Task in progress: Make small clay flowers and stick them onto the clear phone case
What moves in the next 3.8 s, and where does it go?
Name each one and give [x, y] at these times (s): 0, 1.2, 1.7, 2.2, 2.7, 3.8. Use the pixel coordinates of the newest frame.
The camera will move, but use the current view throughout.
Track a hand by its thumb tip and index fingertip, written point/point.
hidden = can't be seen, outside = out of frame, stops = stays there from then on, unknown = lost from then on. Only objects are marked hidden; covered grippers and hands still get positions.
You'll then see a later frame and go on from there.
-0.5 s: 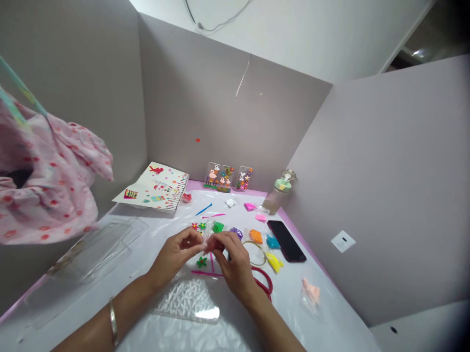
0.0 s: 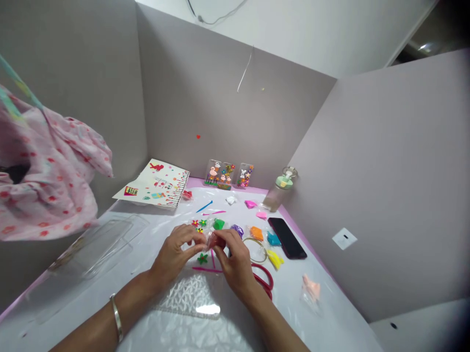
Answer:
left hand: [207, 244]/[206, 244] [188, 236]/[188, 244] [206, 232]/[206, 240] [207, 240]/[203, 245] [208, 241]/[203, 247] [207, 238]/[208, 243]
right hand: [216, 244]/[212, 235] [223, 242]/[217, 224] [219, 248]/[212, 230] [214, 249]/[207, 234] [217, 246]/[214, 232] [213, 248]/[213, 232]

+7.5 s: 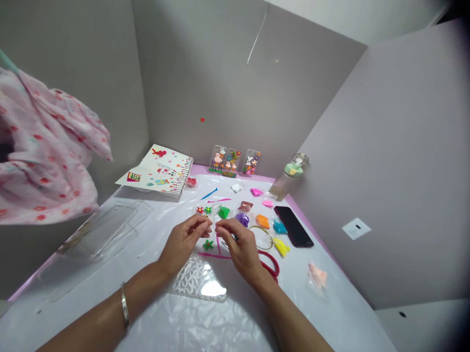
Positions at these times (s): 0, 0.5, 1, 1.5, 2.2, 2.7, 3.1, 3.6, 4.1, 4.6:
rolled strip of brown clay: [214, 226] [213, 230] [211, 233] [211, 230] [214, 232] [217, 228] [215, 231] [212, 234] [210, 236] [211, 231]
left hand: [212, 222]/[214, 226] [214, 233]/[218, 227] [209, 237]/[212, 237] [209, 224]/[212, 222] [215, 229]/[212, 235] [210, 220]/[206, 229] [208, 220]/[208, 222] [207, 216]/[206, 218] [206, 219]/[205, 217] [202, 214]/[199, 227]
right hand: [218, 229]/[213, 226] [215, 229]/[215, 229] [211, 233]/[214, 234] [216, 233]/[211, 229] [218, 232]/[219, 233] [222, 223]/[216, 232] [216, 228]/[212, 236] [215, 230]/[211, 237] [214, 232]/[210, 240] [216, 227]/[209, 234]

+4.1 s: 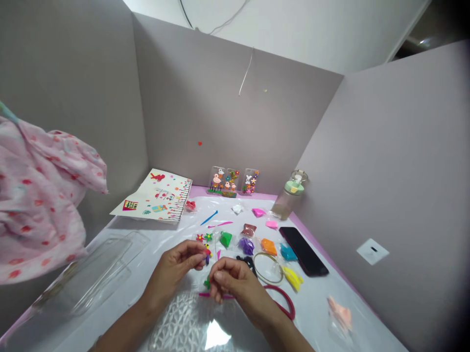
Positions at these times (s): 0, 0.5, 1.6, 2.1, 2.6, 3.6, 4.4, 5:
rolled strip of brown clay: [211, 276] [212, 269] [213, 266] [213, 266] [215, 266] [215, 273] [213, 266] [213, 271]
left hand: [206, 254]/[206, 250] [202, 247]/[198, 263] [202, 256]/[199, 266] [195, 271]/[198, 270] [202, 262]/[203, 264] [209, 278]/[214, 280] [205, 259]/[207, 251] [203, 252]/[202, 251]
right hand: [215, 272]/[211, 280] [218, 264]/[210, 272] [216, 265]/[212, 268] [216, 267]/[211, 269] [216, 264]/[214, 269] [213, 277]/[215, 282] [218, 270]/[213, 266] [215, 272]/[215, 270]

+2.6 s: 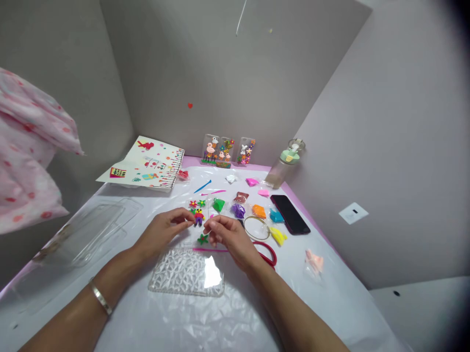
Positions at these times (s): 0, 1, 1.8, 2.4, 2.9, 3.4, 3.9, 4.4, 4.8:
tiny brown clay petal: hidden hidden [196, 216] [194, 213] [189, 214] [188, 212] [188, 210] [184, 208] [187, 211]
left hand: [193, 223]/[195, 224] [201, 235]/[205, 237] [197, 219]/[198, 213] [194, 214]/[194, 213] [194, 215]/[189, 218] [192, 211]/[193, 210] [192, 211]/[192, 209] [188, 208]/[181, 224] [190, 212]/[186, 213]
right hand: [207, 223]/[205, 228] [204, 235]/[206, 239] [207, 227]/[203, 225] [205, 229]/[205, 228] [213, 216]/[210, 225] [213, 217]/[210, 225] stops

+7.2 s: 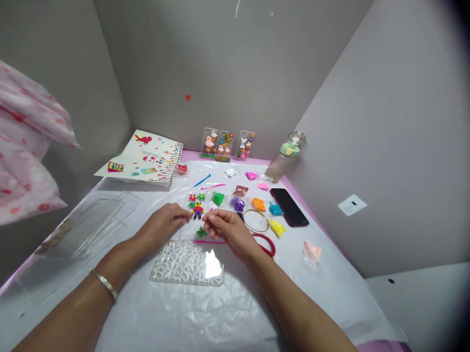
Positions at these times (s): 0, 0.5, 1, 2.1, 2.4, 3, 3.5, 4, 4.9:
tiny brown clay petal: hidden hidden hidden hidden [191, 205] [184, 200] [186, 200] [185, 204] [181, 209]
left hand: [189, 219]/[194, 221] [188, 217]/[191, 217] [188, 215]/[192, 215] [200, 225]/[202, 227] [193, 209]/[194, 206] [185, 200]/[184, 204] [187, 201]/[185, 199] [187, 203]/[184, 203] [183, 209]/[181, 212]
right hand: [207, 215]/[203, 221] [207, 216]/[203, 221] [208, 214]/[202, 221] [201, 223]/[206, 224] [204, 221]/[207, 224] [213, 211]/[213, 213] [214, 209]/[212, 208] [212, 211]/[212, 211] [211, 213]/[210, 213]

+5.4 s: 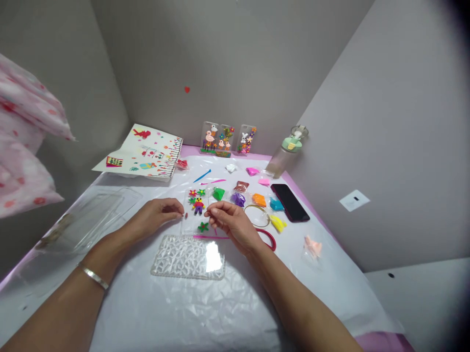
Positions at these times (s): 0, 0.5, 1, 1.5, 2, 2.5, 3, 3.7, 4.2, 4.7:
rolled strip of brown clay: [207, 212] [206, 213] [205, 212] [205, 212] [205, 212] [204, 214] [203, 217] [197, 227] stops
left hand: [183, 216]/[183, 217] [185, 217]/[185, 218] [184, 218]/[185, 219] [186, 218]/[185, 219] [186, 218]/[186, 218] [196, 213]/[195, 209] [202, 220]/[207, 218] [191, 202]/[195, 198] [189, 200]/[182, 207] [191, 201]/[186, 200]
right hand: [210, 209]/[208, 211] [209, 210]/[207, 211] [208, 212]/[206, 212] [208, 211]/[206, 212] [208, 211]/[205, 212] [206, 215]/[207, 213] [203, 218]/[207, 216] [197, 226]/[196, 227] stops

